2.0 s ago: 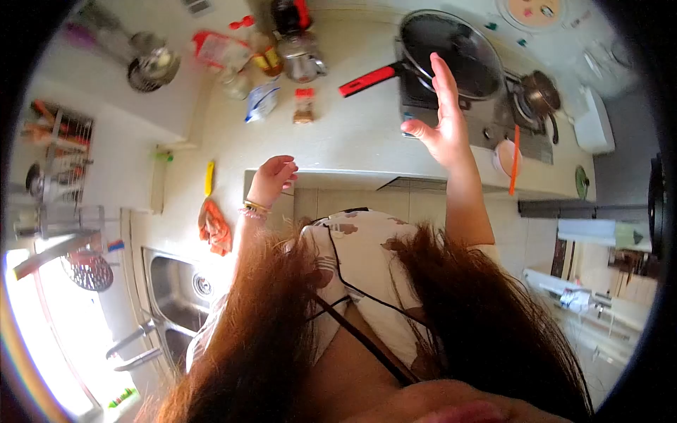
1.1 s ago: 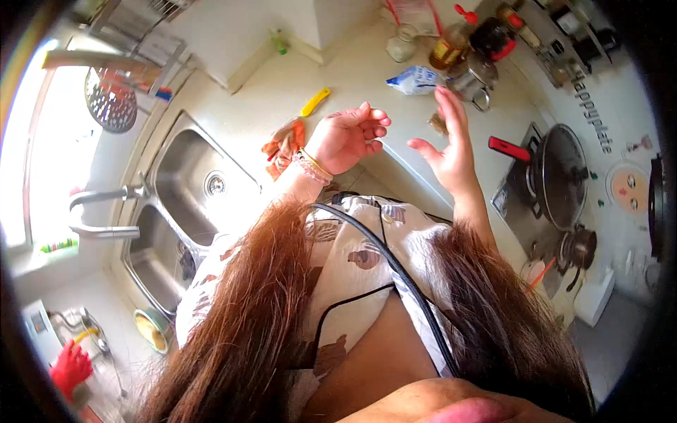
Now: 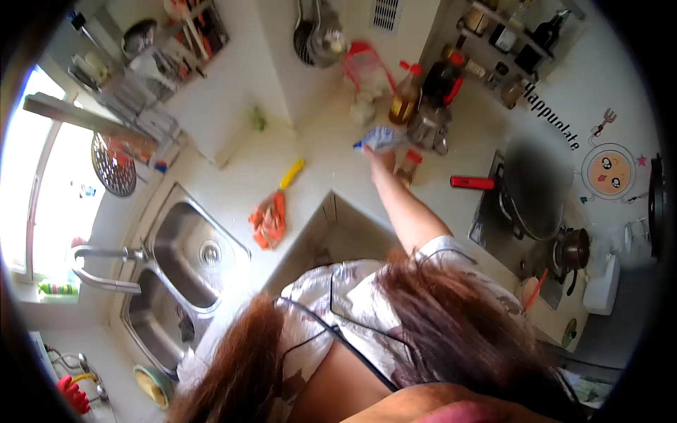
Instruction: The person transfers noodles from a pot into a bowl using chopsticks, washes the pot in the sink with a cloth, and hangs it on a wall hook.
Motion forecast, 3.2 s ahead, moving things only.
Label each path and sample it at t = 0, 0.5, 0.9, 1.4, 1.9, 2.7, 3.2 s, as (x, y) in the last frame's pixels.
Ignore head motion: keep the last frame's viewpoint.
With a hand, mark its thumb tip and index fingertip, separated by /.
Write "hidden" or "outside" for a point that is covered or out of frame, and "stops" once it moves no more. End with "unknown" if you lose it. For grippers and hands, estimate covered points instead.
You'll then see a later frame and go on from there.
blue and white plastic bag: (380, 139) (381, 134) (431, 172) (516, 195) (562, 53) hidden hidden
left hand: (286, 303)/(282, 310) (295, 140)/(307, 115) unknown
right hand: (365, 146)/(383, 148) (394, 142)/(394, 137) (461, 191)/(448, 178) (546, 218)/(536, 200) (588, 78)/(580, 36) unknown

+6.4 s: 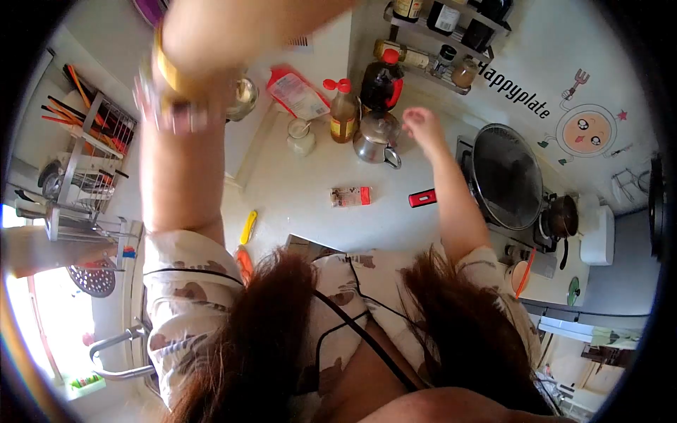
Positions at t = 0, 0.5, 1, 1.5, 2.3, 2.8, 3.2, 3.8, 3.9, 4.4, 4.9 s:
steel oil pot with spout: (378, 137) (378, 137) (378, 137) (390, 147) (426, 144) (407, 112) (405, 102) (395, 85) stops
large dark sauce jug with red handle: (381, 84) (381, 84) (381, 84) (381, 84) (380, 86) (373, 86) (374, 94) (373, 88) (374, 88) (373, 101) (373, 101)
amber bottle with red flip cap: (343, 114) (343, 114) (343, 114) (343, 114) (343, 114) (343, 114) (343, 114) (343, 114) (343, 114) (342, 98) (347, 100)

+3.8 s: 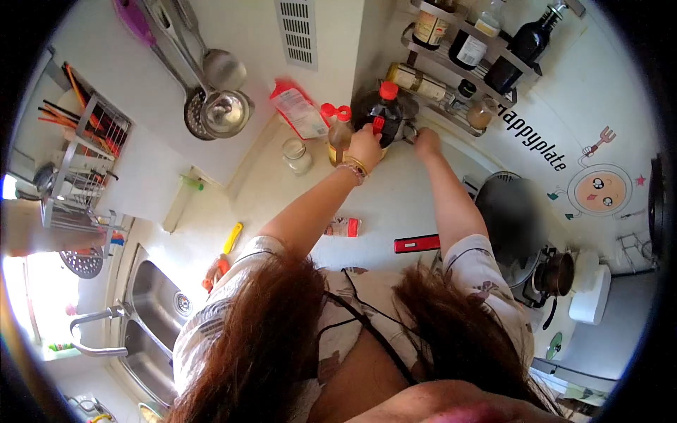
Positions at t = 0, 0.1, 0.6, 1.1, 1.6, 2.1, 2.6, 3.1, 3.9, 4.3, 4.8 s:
amber bottle with red flip cap: (340, 137) (340, 137) (343, 123) (348, 126) (341, 139) stops
small glass jar with spoon: (296, 155) (296, 155) (296, 155) (296, 155) (296, 155) (297, 157) (308, 147) (313, 138) stops
small red-topped spice packet: (343, 227) (343, 227) (343, 227) (343, 227) (343, 227) (343, 227) (343, 227) (343, 227) (347, 226) (324, 190) (324, 155)
left hand: (378, 135)/(372, 134) (379, 137)/(370, 135) (344, 124)/(338, 104) (344, 130)/(342, 109) (308, 188)/(301, 171) (297, 179)/(279, 162) (305, 167)/(284, 145) (321, 155)/(296, 135) (341, 234)/(349, 223) (326, 203)/(322, 184) (326, 164)/(317, 151)
right hand: (414, 137)/(420, 137) (416, 139)/(421, 136) (415, 162)/(418, 154) (362, 145)/(364, 137) (292, 106)/(299, 97) (310, 111)/(313, 108) (315, 104)/(327, 99) (414, 218)/(418, 214) (388, 277)/(390, 264) (388, 287)/(391, 275) (398, 291)/(401, 280)

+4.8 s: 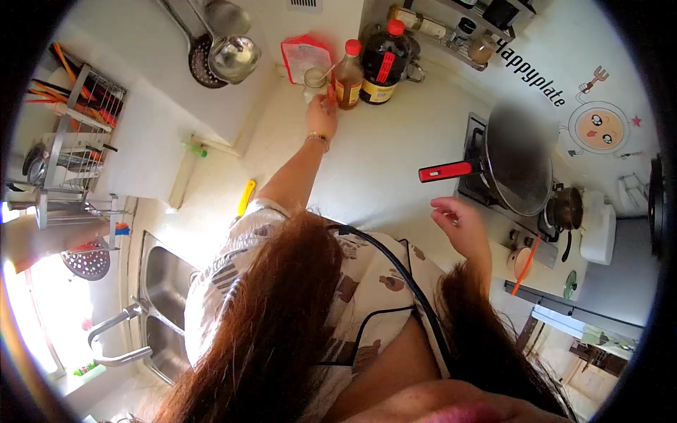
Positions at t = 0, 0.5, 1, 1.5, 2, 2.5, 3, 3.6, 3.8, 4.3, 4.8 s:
orange cloth: (234, 242) (234, 242) (234, 242) (234, 242) (236, 249) (241, 227) (247, 258) stops
small yellow knife: (246, 197) (246, 197) (246, 197) (246, 197) (246, 197) (246, 197) (246, 197) (236, 190) (226, 197) stops
left hand: (335, 104)/(324, 94) (332, 100)/(323, 91) (331, 114)/(315, 95) (340, 214)/(338, 225) (264, 276)/(254, 260) (244, 230)/(243, 229) (246, 265)/(244, 252) (237, 198)/(234, 197) (226, 207)/(220, 198) (336, 299)/(343, 283) (349, 321)/(346, 311)
right hand: (435, 215)/(435, 204) (437, 216)/(438, 206) (415, 226)/(417, 217) (417, 281)/(418, 266) (427, 330)/(428, 319) (400, 344)/(405, 334) (374, 342)/(382, 332) (378, 354)/(386, 348) (381, 356)/(389, 350) (412, 344)/(417, 340) (472, 344)/(479, 336)

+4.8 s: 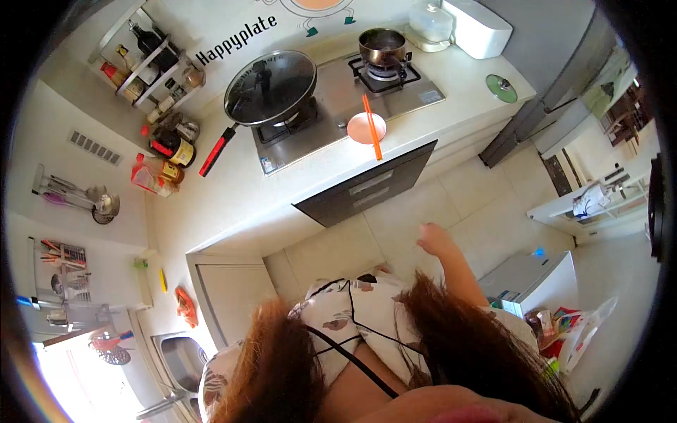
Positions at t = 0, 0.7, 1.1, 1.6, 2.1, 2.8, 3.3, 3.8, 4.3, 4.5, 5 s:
pink bowl: (366, 128) (367, 127) (365, 135) (408, 114) (420, 111) stops
pair of orange chopsticks: (372, 127) (388, 128) (488, 79) (415, 28) (395, 34) (408, 25) (398, 35) (406, 27) (409, 37) (410, 31) (415, 62)
small steel saucepan with black handle: (382, 49) (382, 49) (382, 49) (382, 49) (382, 49) (382, 49) (381, 48) (379, 46) (379, 52) (381, 59) (388, 74)
silver stove knob: (342, 124) (342, 124) (342, 124) (342, 124) (342, 124) (362, 118) hidden hidden hidden (399, 75) hidden
left hand: (288, 311)/(284, 304) (326, 172)/(330, 175) (364, 138)/(353, 135) (410, 117)/(397, 116) (418, 115)/(404, 112) (373, 106)/(364, 104) (396, 57)/(401, 60) (397, 56)/(398, 66) (409, 70)/(409, 79) (416, 81)/(416, 90) (426, 106)/(426, 116)
right hand: (418, 241)/(420, 228) (389, 136)/(387, 126) (478, 65)/(480, 67) (427, 12)/(423, 16) (394, 22)/(396, 26) (408, 10)/(407, 13) (399, 21)/(399, 25) (411, 14)/(409, 18) (418, 18)/(413, 24) (422, 12)/(416, 16) (425, 40)/(424, 44)

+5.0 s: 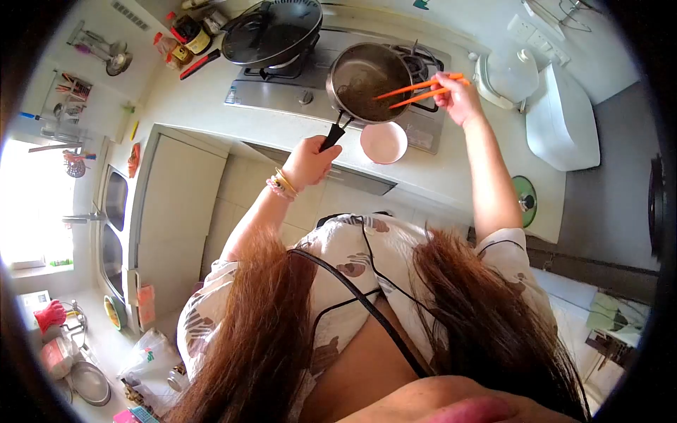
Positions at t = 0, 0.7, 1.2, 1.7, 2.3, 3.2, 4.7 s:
pair of orange chopsticks: (420, 91) (380, 139) (399, 119) (414, 89) (419, 87) (427, 84) (415, 150)
small steel saucepan with black handle: (369, 82) (344, 113) (341, 114) (340, 114) (338, 114) (336, 114) (316, 115)
left hand: (340, 149)/(328, 158) (309, 179)/(298, 188) (308, 180)/(297, 190) (310, 178)/(299, 188) (309, 174)/(299, 188) (308, 172)/(298, 186) (289, 173)/(283, 184)
right hand: (439, 73)/(436, 77) (404, 139)/(397, 140) (429, 126)/(422, 127) (452, 102)/(445, 103) unknown

